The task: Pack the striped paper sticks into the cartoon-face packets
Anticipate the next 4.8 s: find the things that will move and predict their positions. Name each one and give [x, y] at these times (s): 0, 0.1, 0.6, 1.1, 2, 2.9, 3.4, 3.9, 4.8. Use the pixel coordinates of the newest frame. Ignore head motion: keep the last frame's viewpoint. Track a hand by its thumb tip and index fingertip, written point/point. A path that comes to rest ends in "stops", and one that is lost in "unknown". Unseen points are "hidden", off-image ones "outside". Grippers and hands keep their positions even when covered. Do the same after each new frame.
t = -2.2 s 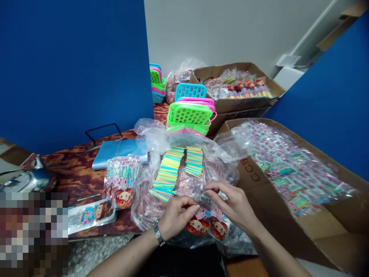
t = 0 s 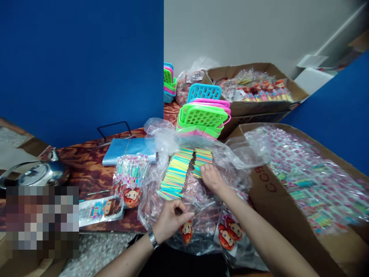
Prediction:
cartoon-face packet: [187, 222] [186, 221] [189, 221] [187, 215] [187, 204] [133, 187] [135, 190] [141, 198] [137, 200]
cartoon-face packet: hidden hidden hidden hidden hidden [230, 224] [230, 224] [235, 217] [197, 218]
small bunch of striped paper sticks: [200, 173] [200, 173] [203, 171] [217, 169] [189, 193] hidden hidden hidden hidden
left hand: [194, 214]/[185, 215] [193, 213]/[184, 214] [192, 211]/[184, 214] [192, 206]/[185, 208] [186, 201]/[184, 201] [135, 179]/[126, 168] [135, 179]/[127, 169] [147, 180]/[143, 168] [196, 214]/[188, 216]
right hand: [205, 171]/[202, 173] [206, 171]/[203, 172] [204, 173]/[203, 176] [215, 167]/[211, 165] [200, 194]/[197, 175] [237, 207]/[236, 196] [234, 205]/[235, 187] [239, 198]/[236, 197] [205, 198]/[199, 197]

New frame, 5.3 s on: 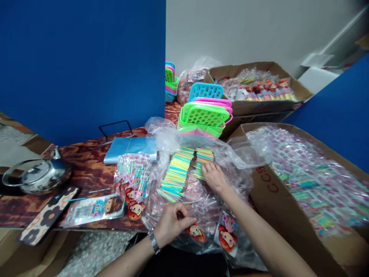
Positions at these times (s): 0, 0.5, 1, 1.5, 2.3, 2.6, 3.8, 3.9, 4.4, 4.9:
cartoon-face packet: [193, 225] [193, 221] [192, 209] [185, 213] [193, 222] [195, 209] [192, 204] [188, 203] [172, 203] [139, 195]
small bunch of striped paper sticks: [201, 174] [202, 174] [203, 194] [201, 174] [212, 176] [206, 183] [194, 192] [190, 193] [175, 198] hidden
left hand: [195, 218]/[187, 220] [193, 212]/[185, 214] [194, 199]/[186, 200] [185, 204]/[178, 209] [191, 209]/[185, 212] [197, 213]/[191, 214] [188, 202]/[187, 201] [189, 203]/[187, 197] [168, 203]/[169, 200] [141, 195]/[139, 192]
right hand: [205, 171]/[202, 168] [205, 169]/[204, 170] [197, 188]/[194, 192] [203, 175]/[203, 174] [209, 171]/[204, 172] [201, 184]/[198, 184] [201, 194]/[194, 181] [206, 196]/[201, 177] [205, 185]/[202, 176] [204, 181]/[204, 183]

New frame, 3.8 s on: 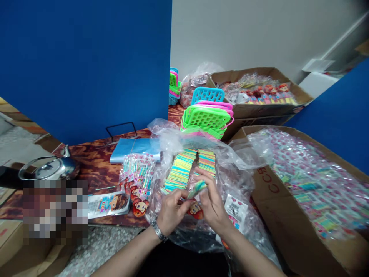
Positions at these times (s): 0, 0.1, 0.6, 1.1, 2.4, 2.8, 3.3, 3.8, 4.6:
cartoon-face packet: [195, 200] [191, 200] [175, 200] [144, 193] [143, 185] [146, 183] [143, 189] stops
cartoon-face packet: hidden hidden [229, 230] [229, 230] [229, 230] [230, 223] [226, 211] [221, 200] [194, 221]
small bunch of striped paper sticks: [197, 189] [193, 191] [178, 196] hidden hidden hidden hidden hidden hidden
left hand: [191, 200]/[190, 199] [192, 201]/[190, 195] [172, 200]/[172, 197] [145, 192]/[144, 190] [146, 179]/[142, 171] [152, 181]/[150, 172] [220, 208]/[219, 193] [213, 199]/[213, 189] [200, 212]/[193, 215]
right hand: [204, 190]/[197, 178] [209, 192]/[204, 174] [208, 183]/[204, 174] [206, 181]/[206, 184] [238, 207]/[236, 202] [240, 199]/[238, 198] [237, 193]/[231, 192] [228, 191]/[222, 188] [207, 176]/[204, 174]

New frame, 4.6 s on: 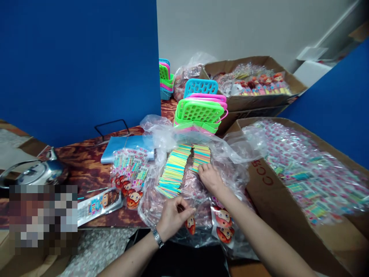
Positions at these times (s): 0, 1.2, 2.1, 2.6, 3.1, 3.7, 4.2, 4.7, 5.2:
cartoon-face packet: [189, 217] [194, 202] [192, 197] [182, 195] [174, 192] [121, 178] hidden hidden hidden
cartoon-face packet: hidden [207, 205] [202, 204] [199, 203] [198, 199] [200, 195] [192, 183] stops
small bunch of striped paper sticks: [199, 168] hidden [207, 170] [182, 190] [175, 191] hidden hidden hidden hidden
left hand: [194, 209]/[187, 212] [196, 187]/[188, 188] [192, 194]/[186, 197] [184, 192]/[186, 188] [171, 194]/[174, 189] [130, 178]/[125, 168] [134, 186]/[134, 175] [138, 192]/[139, 181] [137, 192]/[139, 181]

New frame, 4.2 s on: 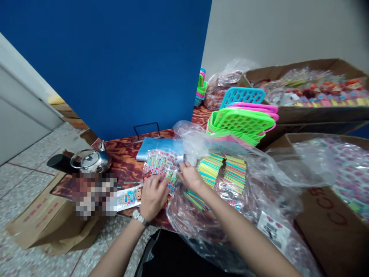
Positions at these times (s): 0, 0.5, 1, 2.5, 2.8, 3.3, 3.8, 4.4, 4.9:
left hand: [166, 186]/[167, 176] [168, 193]/[169, 183] [166, 192]/[169, 183] [167, 192]/[169, 182] [167, 192]/[170, 181] [167, 189]/[169, 177] [166, 184]/[169, 173] [160, 172]/[161, 166] [161, 172]/[146, 158]
right hand: [179, 172]/[178, 166] [177, 170]/[177, 172] [179, 172]/[178, 171] [171, 172]/[169, 173] [178, 172]/[176, 164] [176, 166]/[175, 167] [171, 160]/[171, 162] [171, 160]/[172, 151] [167, 168]/[176, 161]

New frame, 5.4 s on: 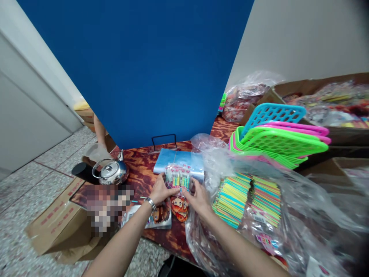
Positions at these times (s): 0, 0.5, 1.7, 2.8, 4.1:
stack of filled cartoon-face packets: [179, 187] [176, 184] outside [265, 253] hidden
left hand: [179, 188]/[167, 173] [177, 187]/[169, 169] outside/[255, 220] [253, 256]/[230, 204] unknown
right hand: [183, 187]/[188, 177] [180, 185]/[191, 167] outside/[324, 237] [282, 254]/[271, 221] unknown

